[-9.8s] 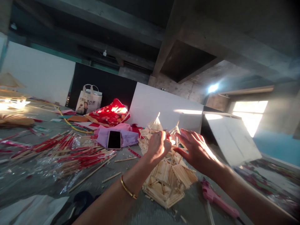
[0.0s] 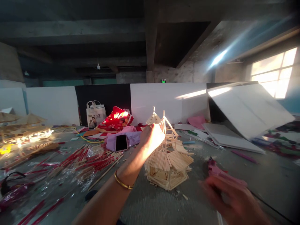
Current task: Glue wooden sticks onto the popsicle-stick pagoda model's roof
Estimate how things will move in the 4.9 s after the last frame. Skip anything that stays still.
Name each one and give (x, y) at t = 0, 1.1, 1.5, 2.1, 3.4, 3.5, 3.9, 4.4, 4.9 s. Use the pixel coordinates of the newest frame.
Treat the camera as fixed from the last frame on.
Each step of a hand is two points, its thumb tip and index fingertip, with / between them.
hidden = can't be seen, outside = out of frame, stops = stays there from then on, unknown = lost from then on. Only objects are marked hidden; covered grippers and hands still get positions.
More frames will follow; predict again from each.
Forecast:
left hand: (158, 134)/(161, 137) (161, 135)/(161, 136) (159, 129)/(159, 132) (158, 132)/(165, 131) unknown
right hand: (197, 181)/(202, 192) (165, 144)/(168, 152) (166, 145)/(172, 148) (164, 143)/(168, 148) (163, 143)/(167, 148) (163, 143)/(167, 148) (163, 144)/(166, 150) (162, 142)/(163, 150) (162, 141)/(169, 148)

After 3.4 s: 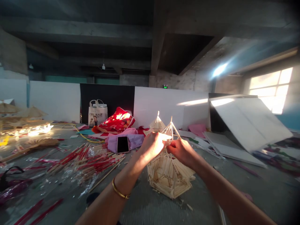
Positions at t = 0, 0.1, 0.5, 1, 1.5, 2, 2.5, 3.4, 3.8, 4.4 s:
short thin wooden stick: (168, 134) (167, 134) (167, 136) (167, 135) (168, 135) (167, 136) (167, 136) (167, 141) (162, 157) (132, 184)
right hand: (171, 148)/(175, 154) (171, 148)/(176, 154) (171, 149)/(173, 155) (170, 148)/(171, 155) (170, 146)/(177, 154) (169, 149)/(177, 155) (169, 149)/(174, 158) (167, 151)/(168, 157) (159, 170)/(161, 185) (142, 202)/(137, 215)

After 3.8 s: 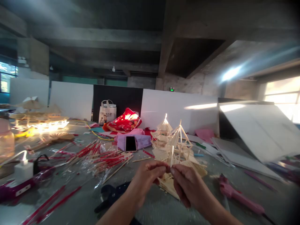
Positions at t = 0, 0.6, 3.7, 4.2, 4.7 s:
short thin wooden stick: (172, 157) (144, 178) hidden hidden hidden
dark-handled cutting pliers: (113, 195) (113, 195) hidden hidden (122, 188)
left hand: (166, 169)/(170, 168) (143, 186)/(151, 172) unknown
right hand: (170, 169)/(171, 182) (154, 196)/(149, 206) unknown

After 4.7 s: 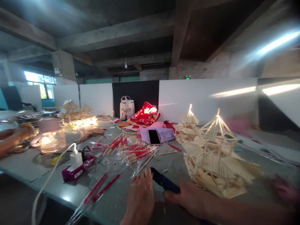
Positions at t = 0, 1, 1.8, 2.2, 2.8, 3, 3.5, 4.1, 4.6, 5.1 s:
short thin wooden stick: hidden (150, 163) (220, 136) (223, 134) (209, 136) (209, 138) (209, 139) (210, 135) (213, 130) (214, 125)
dark-handled cutting pliers: (164, 182) (160, 187) (155, 177) stops
left hand: (148, 176)/(152, 176) (153, 160)/(153, 161) (225, 139)/(221, 140) (231, 139)/(223, 139) (209, 137)/(206, 137) (206, 138)/(204, 139) (208, 141)/(208, 146) (208, 143)/(213, 142) (212, 140)/(219, 138) (219, 135)/(214, 127)
right hand: (169, 196)/(179, 204) (157, 202)/(164, 180) (237, 153)/(240, 134) (225, 150)/(226, 131) (221, 142)/(221, 126) (219, 143)/(220, 128) (218, 143)/(220, 127) (218, 143)/(221, 127) (219, 143)/(220, 126) (220, 143)/(222, 127)

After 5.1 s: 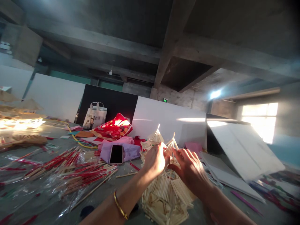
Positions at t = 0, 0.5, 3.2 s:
right hand: (170, 166)/(173, 150) (174, 169)/(175, 155) (198, 168)/(203, 172)

